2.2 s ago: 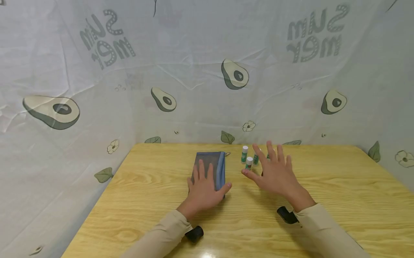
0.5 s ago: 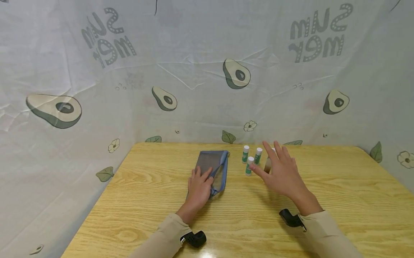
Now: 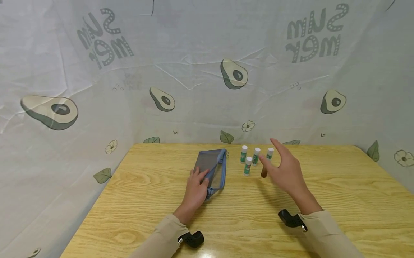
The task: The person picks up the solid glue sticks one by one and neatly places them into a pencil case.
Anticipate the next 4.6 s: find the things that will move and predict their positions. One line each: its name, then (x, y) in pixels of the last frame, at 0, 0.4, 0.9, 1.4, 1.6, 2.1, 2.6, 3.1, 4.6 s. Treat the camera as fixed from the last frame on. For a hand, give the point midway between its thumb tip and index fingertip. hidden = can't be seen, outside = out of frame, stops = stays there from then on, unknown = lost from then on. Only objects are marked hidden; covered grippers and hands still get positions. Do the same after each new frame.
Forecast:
brown glue stick with translucent cap: (265, 171) (265, 171) (265, 171) (265, 171) (265, 171) (265, 169) (266, 168) (267, 156) (258, 139)
right hand: (269, 146) (273, 146) (274, 151) (272, 157) (271, 160) (269, 165) (270, 164) (272, 150) (263, 133)

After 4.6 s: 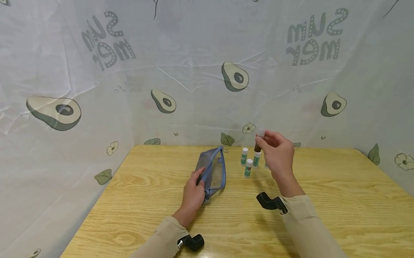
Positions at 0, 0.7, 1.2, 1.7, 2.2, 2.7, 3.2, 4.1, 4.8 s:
brown glue stick with translucent cap: (259, 141) (247, 147) (229, 153) (225, 160) (224, 166) (215, 177) stops
right hand: (263, 135) (251, 141) (233, 149) (229, 156) (229, 161) (229, 162) (227, 162) (232, 149) (230, 148)

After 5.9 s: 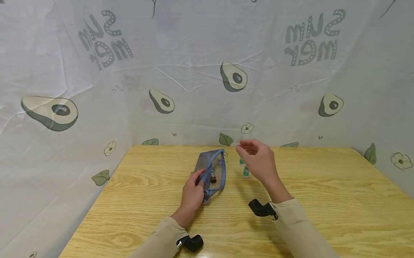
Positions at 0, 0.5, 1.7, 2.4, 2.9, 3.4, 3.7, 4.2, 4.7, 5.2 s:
green glue stick with white cap: (246, 170) (246, 170) (246, 170) (247, 167) (246, 167) (246, 168) (246, 167) (241, 161) (237, 147) (236, 137)
right hand: (242, 145) (257, 142) (255, 152) (249, 165) (249, 166) (249, 166) (248, 165) (243, 158) (239, 144) (240, 132)

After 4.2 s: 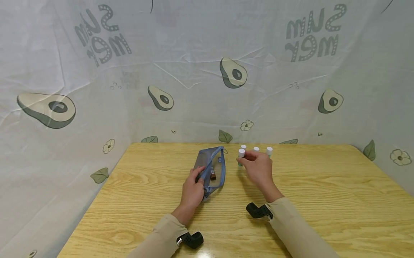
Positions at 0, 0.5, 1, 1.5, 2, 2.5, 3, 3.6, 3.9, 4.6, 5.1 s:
green glue stick with white cap: (241, 158) (237, 144) (236, 134) (234, 135) (228, 143) (222, 151) (221, 162) (217, 169) stops
right hand: (243, 156) (239, 142) (240, 129) (238, 129) (232, 139) (225, 146) (224, 157) (224, 162) (224, 161) (226, 148) (228, 139)

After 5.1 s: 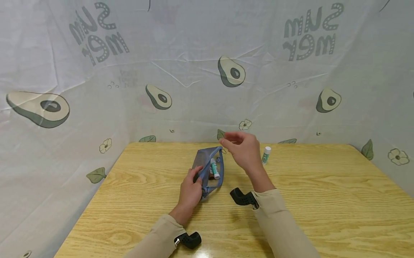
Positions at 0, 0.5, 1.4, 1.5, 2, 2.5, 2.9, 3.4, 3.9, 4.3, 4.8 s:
right hand: (226, 138) (244, 131) (281, 126) (281, 125) (281, 127) (274, 142) (269, 149) (269, 152) (269, 151) (270, 149) (271, 147)

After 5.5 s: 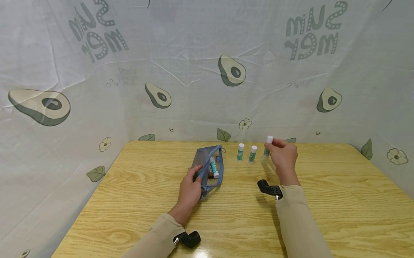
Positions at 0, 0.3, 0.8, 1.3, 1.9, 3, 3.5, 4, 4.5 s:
green glue stick with white cap: (268, 146) (268, 144) (268, 140) (264, 138) (256, 138) (246, 140) (243, 142) (238, 146) (229, 152)
right hand: (272, 141) (272, 139) (272, 135) (269, 132) (260, 133) (250, 134) (247, 137) (242, 140) (234, 147)

